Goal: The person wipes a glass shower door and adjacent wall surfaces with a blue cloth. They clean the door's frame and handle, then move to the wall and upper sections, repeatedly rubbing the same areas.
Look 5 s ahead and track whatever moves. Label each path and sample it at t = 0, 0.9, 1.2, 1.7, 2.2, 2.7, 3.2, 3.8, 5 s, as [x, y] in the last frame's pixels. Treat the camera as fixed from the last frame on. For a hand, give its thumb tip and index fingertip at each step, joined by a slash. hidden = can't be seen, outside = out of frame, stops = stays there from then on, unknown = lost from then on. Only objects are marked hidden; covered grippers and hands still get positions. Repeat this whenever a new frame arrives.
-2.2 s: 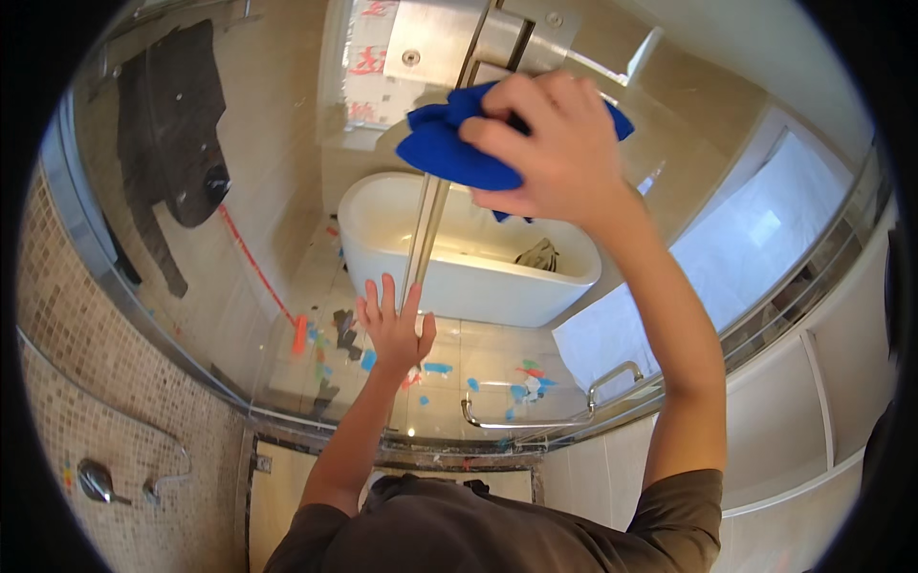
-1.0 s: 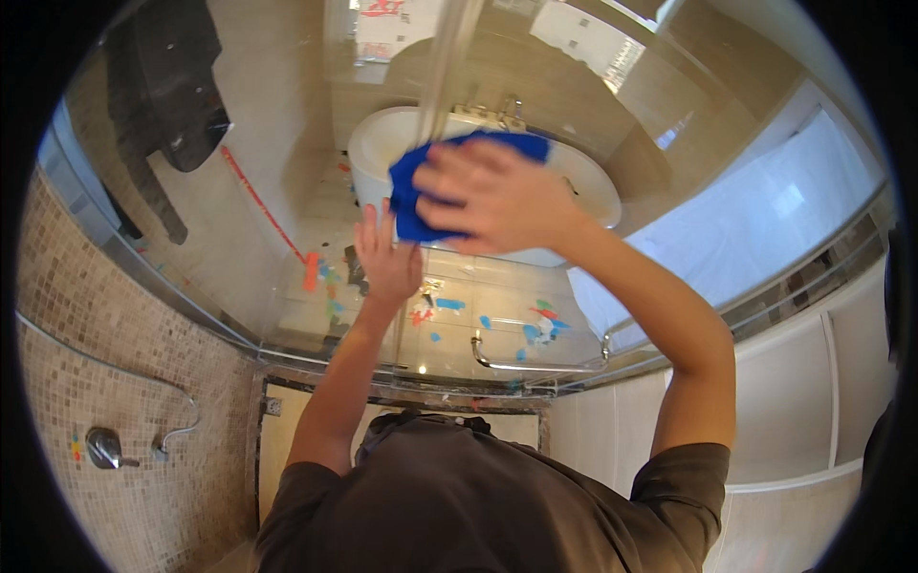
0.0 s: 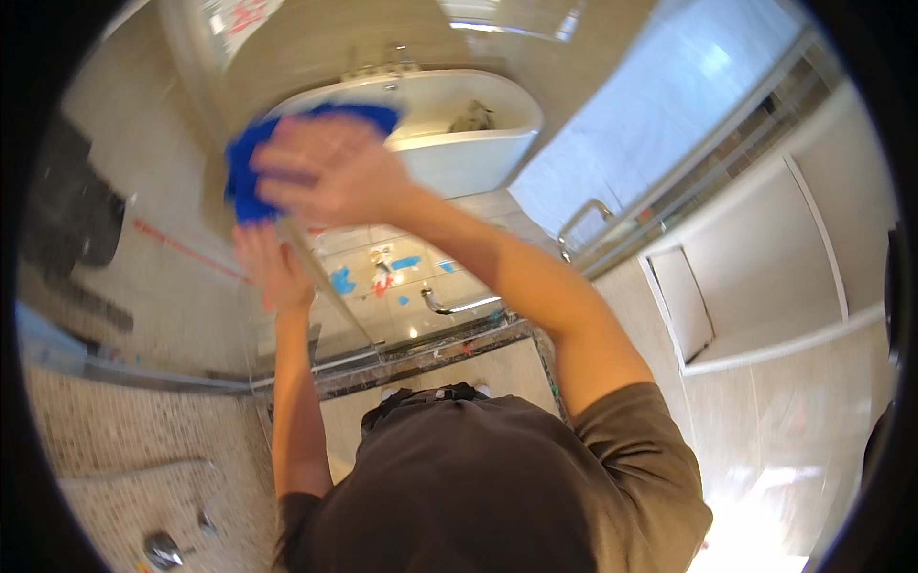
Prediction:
blue cloth: [294, 155] [302, 207] [319, 142] [296, 101] [270, 97] [324, 126] [363, 153] [357, 190] [377, 260]
glass shower door: [459, 172] [556, 214] [551, 201] [524, 197] [483, 193] [457, 186] [446, 194] [444, 209] [443, 201]
left hand: [287, 245]/[263, 220] [320, 216]/[263, 191] [350, 142]/[277, 112] [304, 108]/[291, 64] [273, 119]/[284, 74] [328, 151]/[362, 134] [369, 182]/[397, 162] [367, 207]/[385, 199] [381, 271]/[396, 264]
right hand: [299, 199]/[275, 190] [462, 171]/[467, 122] [453, 176]/[450, 136] [456, 188]/[448, 149] [463, 194]/[461, 157] [469, 155]/[476, 110] [466, 162]/[484, 117] [467, 172]/[478, 127] [463, 182]/[475, 134]

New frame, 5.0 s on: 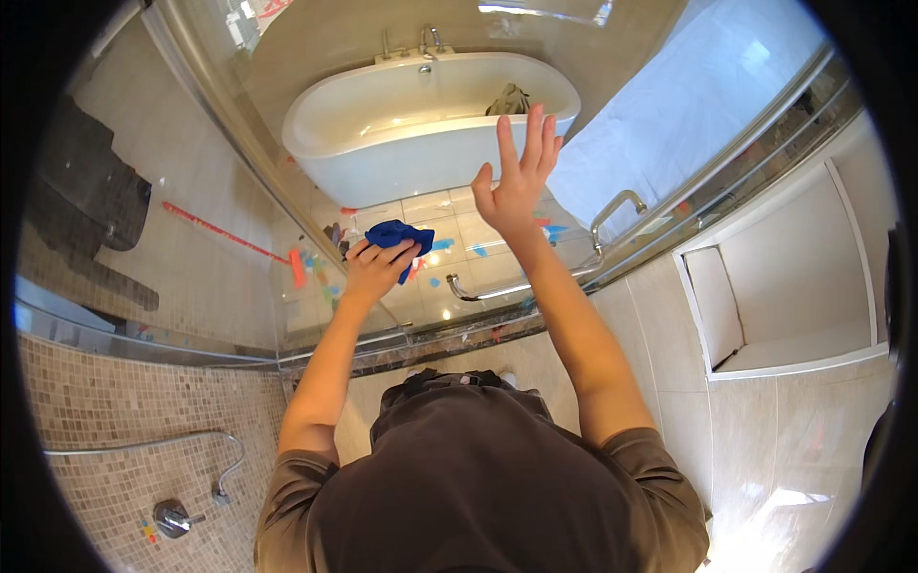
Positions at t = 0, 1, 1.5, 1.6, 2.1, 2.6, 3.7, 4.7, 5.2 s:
blue cloth: [399, 244] [449, 178] [405, 271] [405, 270] [404, 280] [401, 278] [443, 268] [433, 194] [405, 163]
left hand: [404, 255]/[418, 249] [451, 210]/[454, 196] [423, 285]/[426, 280] [416, 277]/[423, 276] [413, 285]/[411, 287] [408, 284]/[403, 285] [453, 276]/[450, 273] [395, 256]/[417, 245] [343, 263]/[365, 245]
right hand: [485, 167]/[496, 118] [454, 216]/[446, 193] [423, 273]/[435, 256] [426, 273]/[438, 260] [429, 279]/[421, 285] [425, 273]/[419, 279] [466, 269]/[460, 267] [434, 215]/[464, 184] [395, 181]/[412, 156]

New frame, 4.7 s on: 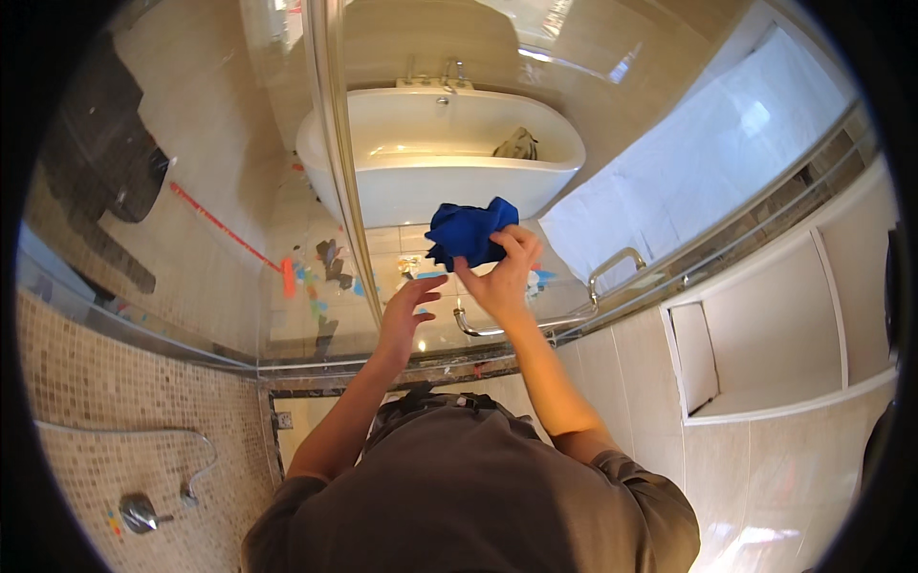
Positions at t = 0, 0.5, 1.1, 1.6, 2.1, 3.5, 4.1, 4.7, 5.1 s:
blue cloth: [470, 232] [459, 200] [479, 177] [551, 181] [530, 205] [463, 308] [667, 136] [636, 165] [628, 132]
left hand: [421, 284]/[440, 277] [370, 284]/[391, 269] [374, 286]/[397, 271] [383, 290]/[400, 271] [388, 287]/[399, 271] [429, 305]/[414, 276] [410, 201]/[386, 157] [411, 212]/[398, 171] [404, 210]/[386, 169]
right hand: [466, 251]/[504, 227] [444, 214]/[469, 195] [464, 189]/[501, 164] [543, 182]/[579, 163] [523, 206]/[551, 192] [459, 324]/[448, 321] [640, 144]/[670, 130] [611, 170]/[645, 160] [598, 150]/[630, 128]

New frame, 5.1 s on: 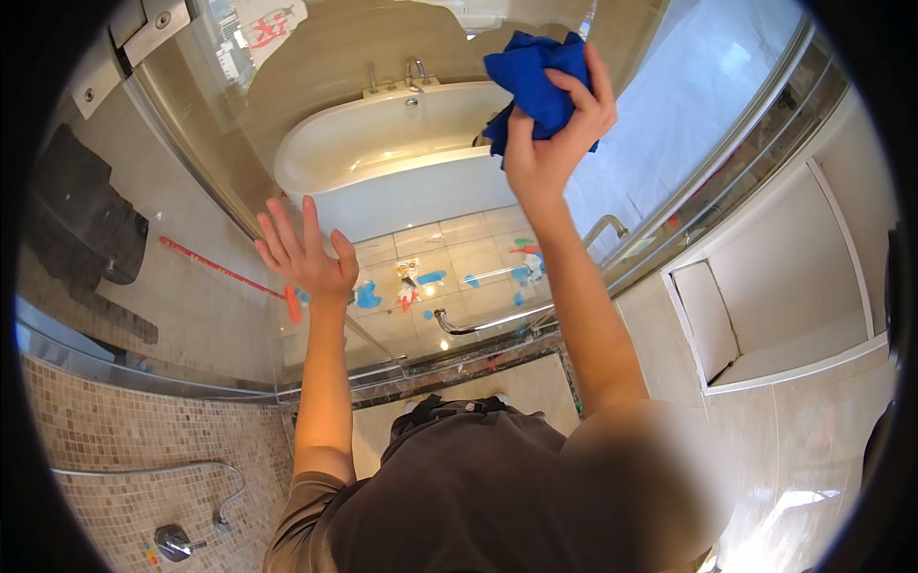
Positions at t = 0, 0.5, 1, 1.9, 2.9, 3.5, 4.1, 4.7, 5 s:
blue cloth: [539, 89] [596, 110] [506, 152] [459, 237] [481, 244] [487, 260] [540, 163] [564, 171] [663, 115]
glass shower door: [438, 215] [462, 209] [456, 213] [453, 206] [463, 216] [473, 200] [502, 188] [522, 188] [533, 181]
left hand: [335, 230]/[305, 196] [330, 231]/[298, 198] [332, 231]/[301, 197] [376, 206]/[367, 162] [374, 200]/[364, 157] [365, 203]/[360, 160] [406, 180]/[403, 133] [500, 147]/[523, 106] [493, 146]/[517, 104]
right hand: [513, 119]/[536, 84] [568, 131]/[590, 107] [492, 184]/[494, 159] [451, 246]/[441, 244] [471, 252]/[464, 244] [486, 267]/[469, 264] [537, 179]/[543, 158] [554, 186]/[561, 170] [645, 128]/[666, 110]

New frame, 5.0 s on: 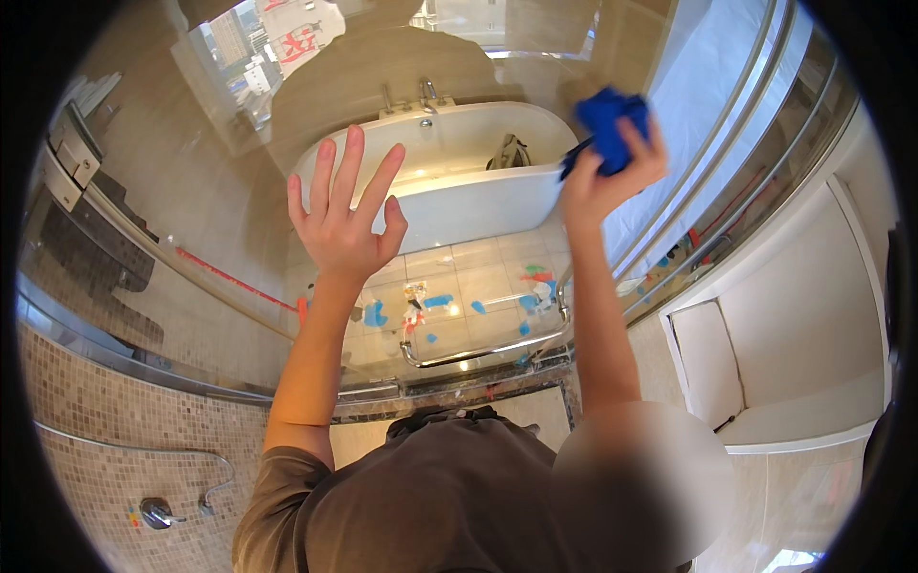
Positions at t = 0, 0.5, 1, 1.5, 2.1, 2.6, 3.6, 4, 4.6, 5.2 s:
blue cloth: [608, 132] [600, 128] [521, 140] [507, 161] [485, 279] [500, 210] [570, 196] [548, 227] [581, 232] [611, 219]
glass shower door: [438, 229] [455, 233] [459, 239] [448, 238] [449, 243] [461, 242] [474, 235] [486, 228] [481, 236] [482, 239]
left hand: [385, 197]/[399, 150] [383, 196]/[386, 148] [381, 196]/[379, 147] [385, 196]/[384, 147] [390, 192]/[395, 144] [385, 196]/[386, 144] [431, 183]/[445, 130] [470, 169]/[494, 124] stops
right hand: [586, 152]/[609, 125] [576, 149]/[595, 120] [500, 172]/[494, 154] [488, 186]/[484, 167] [481, 290]/[466, 288] [485, 224]/[477, 212] [564, 209]/[569, 189] [550, 235]/[561, 213] [583, 230]/[597, 213] [608, 239]/[607, 214]

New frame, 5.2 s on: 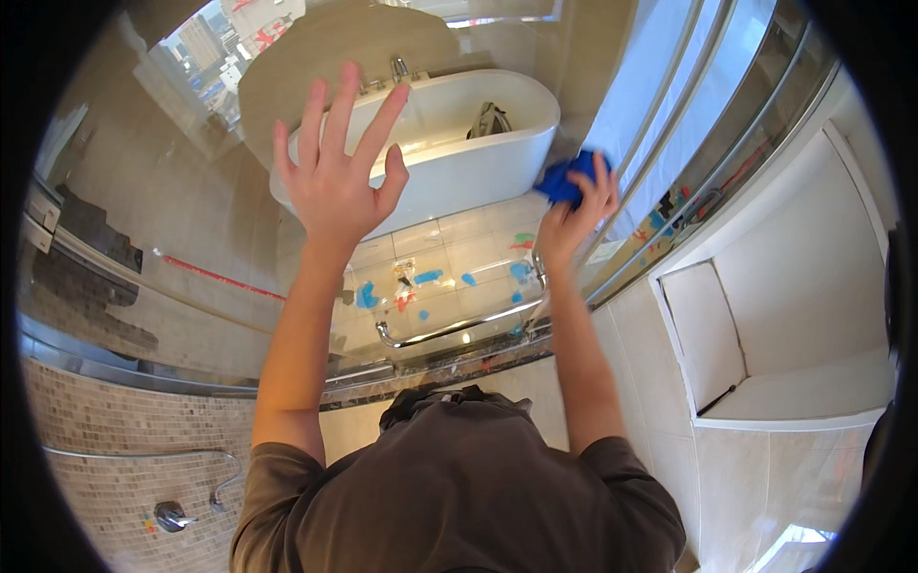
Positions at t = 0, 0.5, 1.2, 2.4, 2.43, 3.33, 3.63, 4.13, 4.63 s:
blue cloth: [574, 179] [569, 223] [577, 207] [559, 215] [558, 224] [537, 201] [529, 222] [401, 273] [366, 319]
glass shower door: [409, 215] [408, 212] [416, 209] [423, 205] [421, 206] [409, 217] [397, 221] [387, 228] [379, 228]
left hand: [389, 145]/[409, 94] [391, 145]/[412, 93] [388, 147]/[404, 96] [380, 144]/[392, 94] [379, 143]/[391, 93] [390, 147]/[404, 96] [393, 149]/[421, 97] [299, 317]/[310, 307] [291, 353]/[301, 354]
right hand: [574, 201]/[568, 174] [569, 223]/[579, 204] [571, 217]/[580, 200] [544, 224]/[548, 211] [544, 231]/[549, 219] [518, 222]/[510, 203] [515, 239]/[509, 213] [392, 289]/[367, 286] [370, 335]/[344, 330]

